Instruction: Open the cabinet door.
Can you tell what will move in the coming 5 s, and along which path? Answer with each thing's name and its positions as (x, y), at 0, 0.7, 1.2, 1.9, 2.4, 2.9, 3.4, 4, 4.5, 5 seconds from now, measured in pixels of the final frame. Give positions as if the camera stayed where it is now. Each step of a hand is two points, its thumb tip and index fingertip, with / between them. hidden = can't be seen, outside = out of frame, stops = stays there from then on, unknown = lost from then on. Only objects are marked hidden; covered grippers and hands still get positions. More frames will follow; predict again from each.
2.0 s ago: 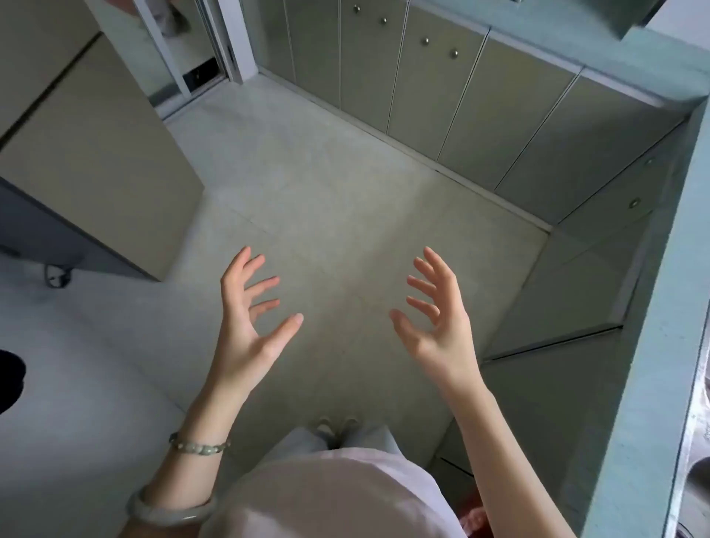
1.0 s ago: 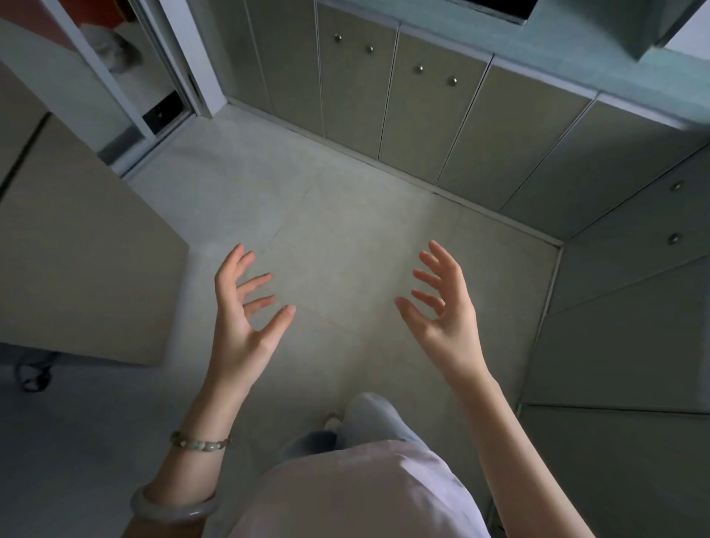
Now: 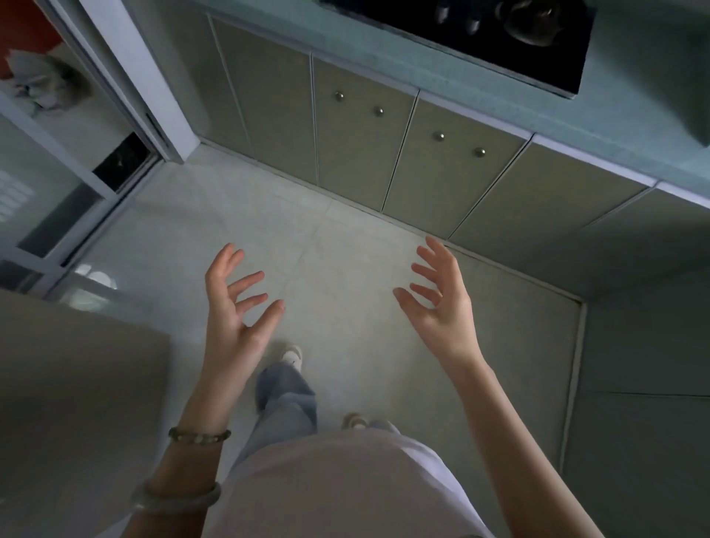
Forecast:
left hand: (285, 302)/(240, 245) (310, 143)/(297, 86) (351, 75)/(337, 30) (355, 52)/(349, 10) (355, 95)/(345, 54) (344, 143)/(333, 109) (346, 194)/(337, 174) (363, 154)/(355, 127) (385, 112)/(381, 83) (400, 84)/(406, 82)
right hand: (395, 290)/(426, 239) (397, 164)/(434, 133) (427, 101)/(459, 70) (413, 87)/(444, 63) (413, 131)/(445, 106) (405, 169)/(433, 153) (389, 211)/(408, 202) (404, 170)/(424, 156) (411, 127)/(432, 107) (425, 130)/(437, 109)

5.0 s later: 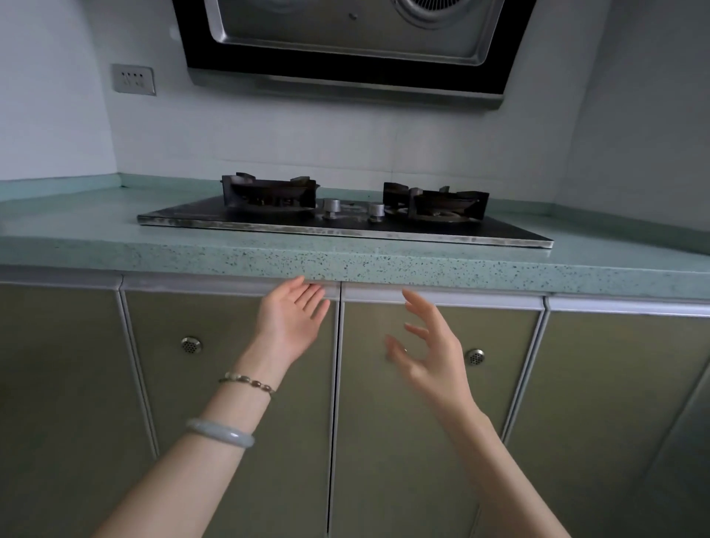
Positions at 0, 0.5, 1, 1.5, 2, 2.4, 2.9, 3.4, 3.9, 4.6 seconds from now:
olive cabinet door with two round vents (left-hinged): (244, 416) (234, 443) (196, 484) (115, 511) (84, 507) (71, 501) outside stops
olive cabinet door with two round vents (right-hinged): (427, 416) (427, 416) (427, 416) (427, 416) (427, 416) (427, 416) (427, 416) (430, 411) (447, 465) (553, 500)
left hand: (307, 280)/(314, 284) (256, 324)/(288, 319) (126, 481)/(130, 420) outside outside outside (316, 415)/(270, 369) (360, 387)/(339, 366) (406, 494)/(389, 491) outside
right hand: (388, 339)/(401, 290) (303, 378)/(324, 310) (193, 496)/(183, 379) outside outside outside (323, 367)/(291, 340) (342, 355)/(340, 345) (402, 449)/(402, 454) outside

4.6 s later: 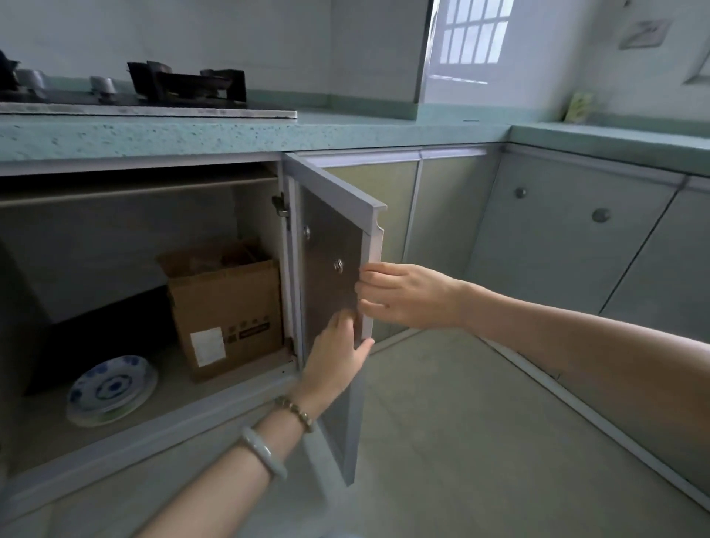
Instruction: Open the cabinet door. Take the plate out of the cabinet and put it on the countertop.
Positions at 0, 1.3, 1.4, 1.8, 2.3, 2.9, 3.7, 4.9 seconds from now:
olive cabinet door with two round vents (right-hinged): (331, 311) (401, 357) stops
blue-and-white floral plate: (111, 385) (111, 385) (111, 385) (111, 385) (111, 385) (113, 386) (107, 410) (58, 393)
left hand: (373, 337)/(355, 324) (140, 382)/(153, 375) (105, 400)/(119, 389) (54, 431)/(43, 420) (64, 414)/(65, 416) (83, 410)/(81, 409) (61, 438)/(66, 426) outside
right hand: (375, 292)/(376, 296) (278, 347)/(289, 340) (258, 355)/(264, 348) (164, 374)/(164, 365) (158, 370)/(157, 371) (143, 381)/(147, 376) (152, 395)/(146, 396) (123, 374)/(129, 365)

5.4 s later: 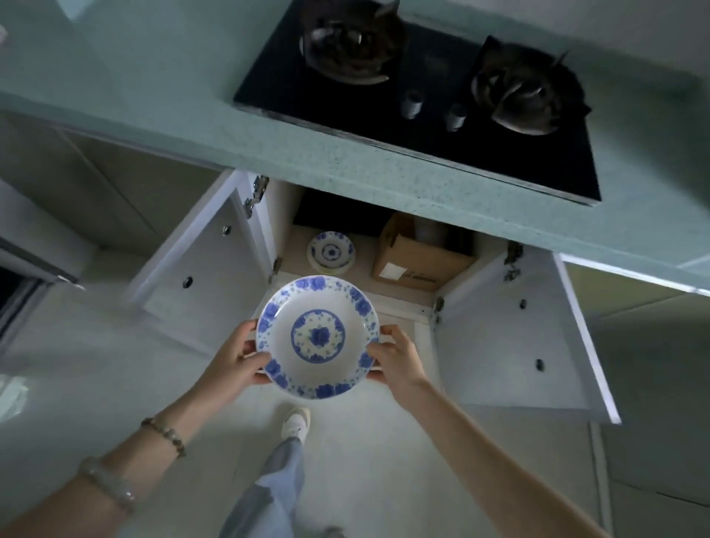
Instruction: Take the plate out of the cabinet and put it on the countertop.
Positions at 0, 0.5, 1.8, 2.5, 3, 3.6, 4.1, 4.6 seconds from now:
blue-and-white floral plate: (317, 336) (346, 295) outside outside outside outside outside outside
left hand: (269, 356)/(272, 327) (271, 316)/(280, 278) outside outside outside outside outside outside
right hand: (366, 348)/(370, 333) (415, 314)/(418, 303) outside outside outside outside outside outside

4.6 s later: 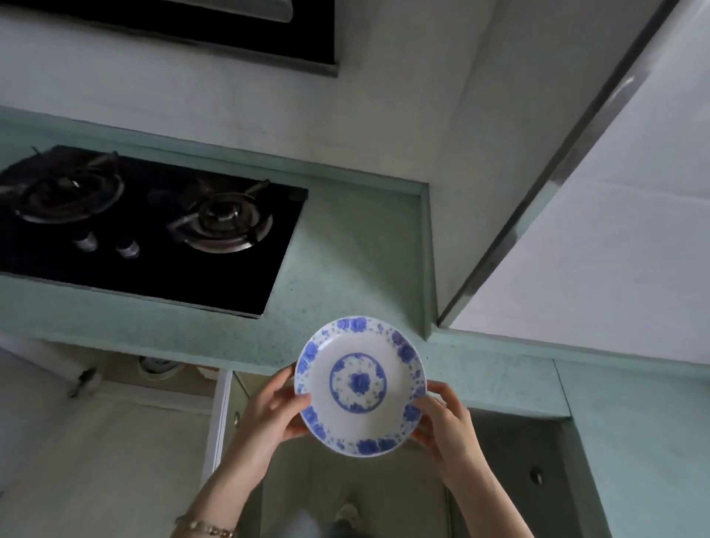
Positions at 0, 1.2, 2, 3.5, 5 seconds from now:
blue-and-white floral plate: (359, 385) (332, 228) (322, 244) stops
left hand: (311, 400)/(312, 368) (303, 230)/(305, 233) (290, 244)/(292, 240) (336, 286)/(304, 226) unknown
right hand: (409, 399)/(409, 392) (356, 238)/(355, 235) (350, 254)/(347, 254) (399, 276)/(434, 226) unknown

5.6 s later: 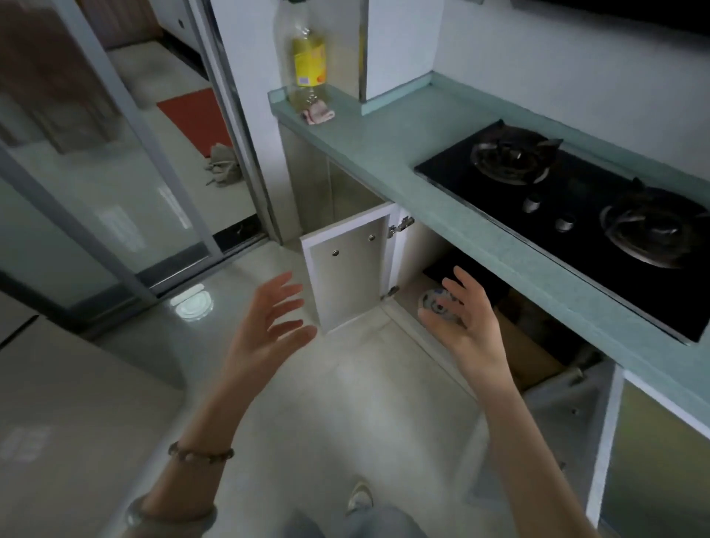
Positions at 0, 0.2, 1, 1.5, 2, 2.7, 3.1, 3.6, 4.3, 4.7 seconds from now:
left hand: (316, 333)/(295, 279) (332, 297)/(325, 251) (358, 253)/(372, 220) (384, 265)/(393, 239) (407, 280)/(414, 262) (420, 302)/(421, 290) (424, 301)/(421, 294) (424, 303)/(427, 301) (413, 306)/(417, 299) (420, 301)/(426, 293)
right hand: (421, 314)/(451, 269) (441, 301)/(478, 265) (419, 279)/(465, 270) (440, 291)/(475, 281) (440, 299)/(462, 290) (440, 313)/(452, 310) (450, 321)/(453, 316) (449, 318)/(452, 317) (441, 323)/(447, 322) (444, 330)/(448, 328)

